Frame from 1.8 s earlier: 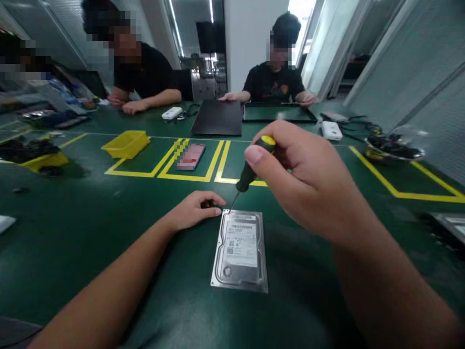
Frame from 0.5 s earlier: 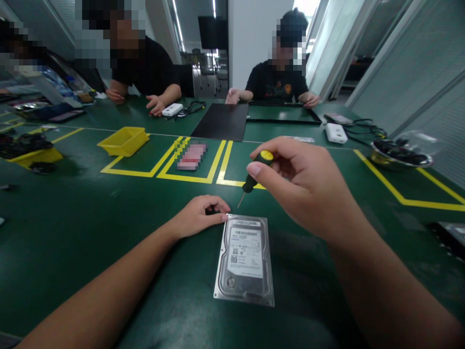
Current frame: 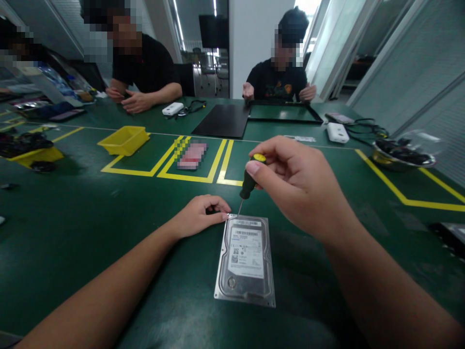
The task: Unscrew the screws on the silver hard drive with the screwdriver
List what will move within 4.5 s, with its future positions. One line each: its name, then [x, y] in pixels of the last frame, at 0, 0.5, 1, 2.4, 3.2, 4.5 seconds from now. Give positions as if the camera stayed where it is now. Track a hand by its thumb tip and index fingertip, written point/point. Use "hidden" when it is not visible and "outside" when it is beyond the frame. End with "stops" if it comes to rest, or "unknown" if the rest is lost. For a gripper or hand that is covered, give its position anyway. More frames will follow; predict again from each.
black and yellow screwdriver: [248, 182] [245, 182] [239, 185] [236, 188] [232, 190] [232, 195]
right hand: [248, 165]/[251, 166] [246, 164]/[249, 163] [239, 170]/[241, 169] [236, 176]/[238, 173] [237, 186]/[227, 177] [234, 187]/[225, 185]

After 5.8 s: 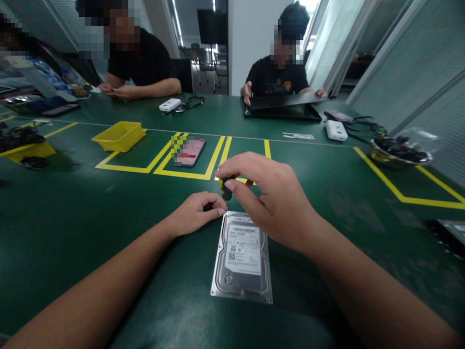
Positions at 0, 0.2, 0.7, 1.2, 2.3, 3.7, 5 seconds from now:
right hand: [234, 182]/[217, 180] [234, 183]/[217, 179] [233, 182]/[218, 179] [233, 184]/[216, 180] [229, 189]/[211, 185] [225, 197]/[203, 194] [230, 179]/[226, 178]

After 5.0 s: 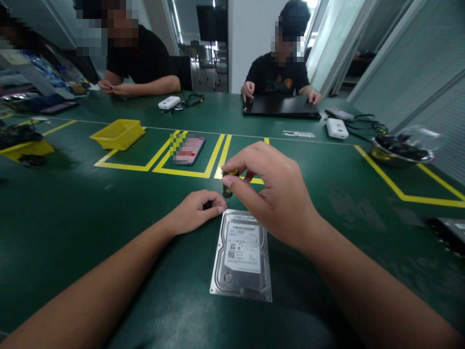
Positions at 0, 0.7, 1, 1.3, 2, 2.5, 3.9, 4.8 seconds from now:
right hand: [229, 177]/[225, 175] [224, 182]/[223, 178] [227, 180]/[224, 178] [227, 181]/[224, 181] [227, 182]/[219, 179] [225, 184]/[216, 180] [223, 187]/[214, 181] [218, 192]/[209, 187]

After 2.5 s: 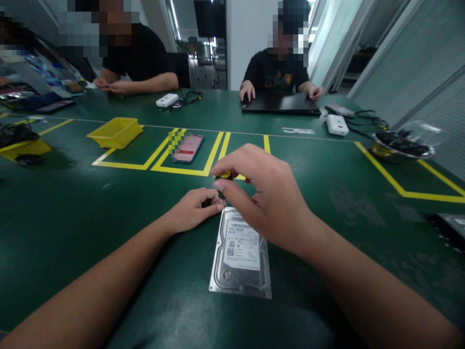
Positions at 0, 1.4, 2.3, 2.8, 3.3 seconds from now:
right hand: [222, 181]/[213, 177] [220, 184]/[211, 178] [215, 189]/[206, 184] [219, 187]/[206, 180] [221, 179]/[214, 178]

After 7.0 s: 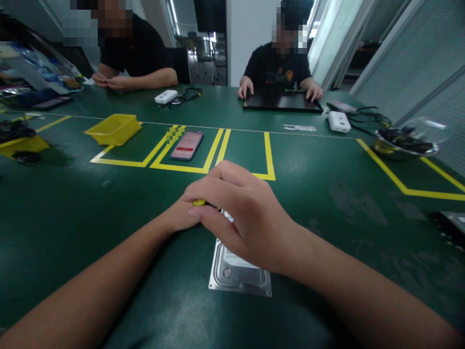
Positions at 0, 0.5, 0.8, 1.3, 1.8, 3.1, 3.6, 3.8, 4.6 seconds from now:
black and yellow screwdriver: [205, 204] [220, 182] [220, 182] [218, 190] [220, 187] [222, 183] [224, 183] [226, 178] [229, 177]
right hand: [196, 213]/[185, 201] [219, 183]/[204, 181] [215, 180]/[203, 177] [223, 175]/[207, 173] [225, 173]/[208, 169] [231, 174]/[212, 170] [224, 176]/[219, 167] [214, 180]/[230, 174] [216, 173]/[236, 174]

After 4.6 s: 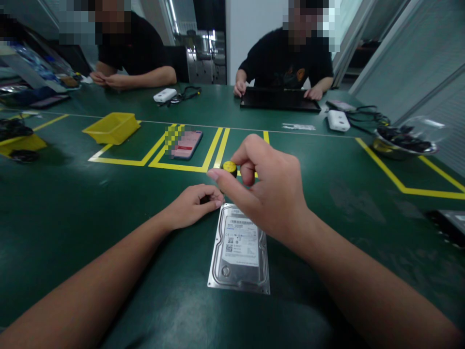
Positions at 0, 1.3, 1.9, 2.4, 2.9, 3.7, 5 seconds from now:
black and yellow screwdriver: [228, 174] [228, 173] [224, 153] [280, 211] [280, 206] [289, 208] [289, 208]
right hand: [216, 170]/[235, 171] [224, 151]/[241, 148] [233, 166]/[220, 128] [289, 220]/[282, 203] [285, 226]/[276, 214] [281, 227]/[276, 212] [264, 305]/[254, 254]

